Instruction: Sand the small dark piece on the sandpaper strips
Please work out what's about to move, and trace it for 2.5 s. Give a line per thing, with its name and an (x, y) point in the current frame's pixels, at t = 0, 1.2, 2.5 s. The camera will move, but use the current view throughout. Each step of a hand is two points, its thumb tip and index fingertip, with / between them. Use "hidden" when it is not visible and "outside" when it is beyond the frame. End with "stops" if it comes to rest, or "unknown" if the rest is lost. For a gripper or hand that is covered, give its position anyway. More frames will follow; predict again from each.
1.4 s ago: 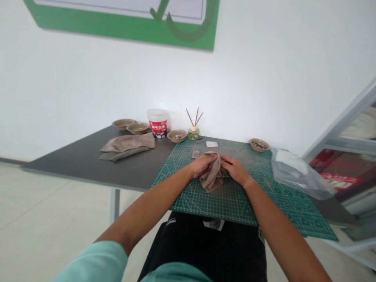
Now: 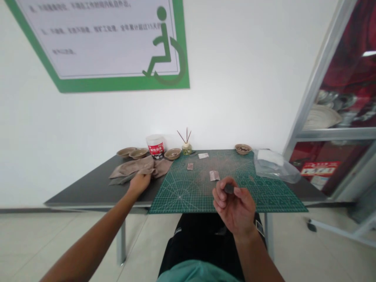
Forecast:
small dark piece: (229, 188) (205, 257) (191, 235)
right hand: (234, 188)/(226, 188) (215, 251)/(205, 246) (200, 236)/(191, 226)

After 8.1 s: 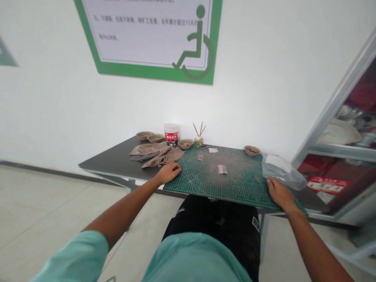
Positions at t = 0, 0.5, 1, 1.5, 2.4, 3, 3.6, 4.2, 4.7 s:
pale grey sandpaper strip: (213, 150) (213, 150) (213, 150) (213, 150) (213, 150) (214, 150) (217, 159) stops
left hand: (182, 171)/(181, 169) (184, 166)/(182, 164) (183, 162)/(179, 160) (183, 161)/(179, 160) (189, 159)/(185, 160) (215, 153)/(214, 150) (215, 156)/(217, 155) (217, 161)/(218, 156) (217, 163)/(217, 158)
right hand: (269, 181)/(267, 182) (265, 174)/(268, 175) (266, 171)/(268, 175) (266, 171)/(267, 169) (261, 172)/(260, 173) (231, 157)/(231, 151) (222, 156)/(220, 153) (219, 158)/(217, 157) (220, 160)/(216, 156)

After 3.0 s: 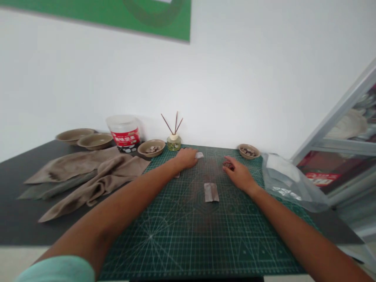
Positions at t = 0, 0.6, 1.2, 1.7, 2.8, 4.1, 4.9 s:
small dark piece: hidden hidden (207, 169) (205, 171) (205, 175) (205, 171) (205, 181)
pale grey sandpaper strip: (199, 155) (202, 172) (204, 174) stops
left hand: (200, 160)/(198, 154) (200, 167)/(203, 165) (203, 177)/(204, 166) (204, 180)/(203, 171) (207, 190)/(207, 174) (203, 184)/(203, 174) (203, 184)/(203, 175)
right hand: (224, 167)/(223, 158) (210, 169)/(207, 162) (206, 172)/(203, 169) (208, 175)/(202, 168) (208, 177)/(204, 178) (208, 176)/(206, 177) (209, 180)/(205, 183)

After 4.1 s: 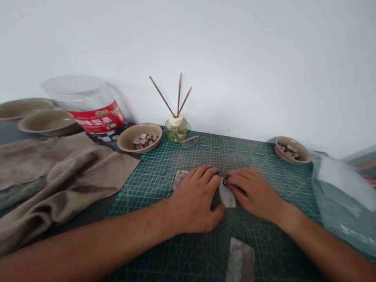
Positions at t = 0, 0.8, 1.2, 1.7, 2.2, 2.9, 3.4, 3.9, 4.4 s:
small dark piece: (225, 182) (225, 198) (225, 195) (228, 181) (226, 196) (225, 196) (224, 183) (227, 195) (225, 182)
right hand: (231, 192)/(227, 192) (232, 199)/(225, 201) (231, 194)/(225, 195) (233, 193)/(227, 193) (232, 197)/(226, 198) (232, 196)/(226, 199) (231, 194)/(225, 194) (232, 198)/(227, 200) (232, 193)/(228, 193)

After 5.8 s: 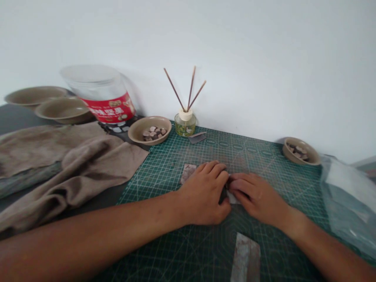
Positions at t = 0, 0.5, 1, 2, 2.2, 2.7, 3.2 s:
small dark piece: (229, 186) (232, 177) (238, 184) (232, 177) (238, 186) (236, 194) (232, 189)
right hand: (236, 191)/(231, 192) (238, 186)/(234, 187) (240, 190)/(235, 191) (240, 186)/(233, 185) (242, 192)/(236, 193) (242, 196)/(235, 198) (239, 193)/(231, 192)

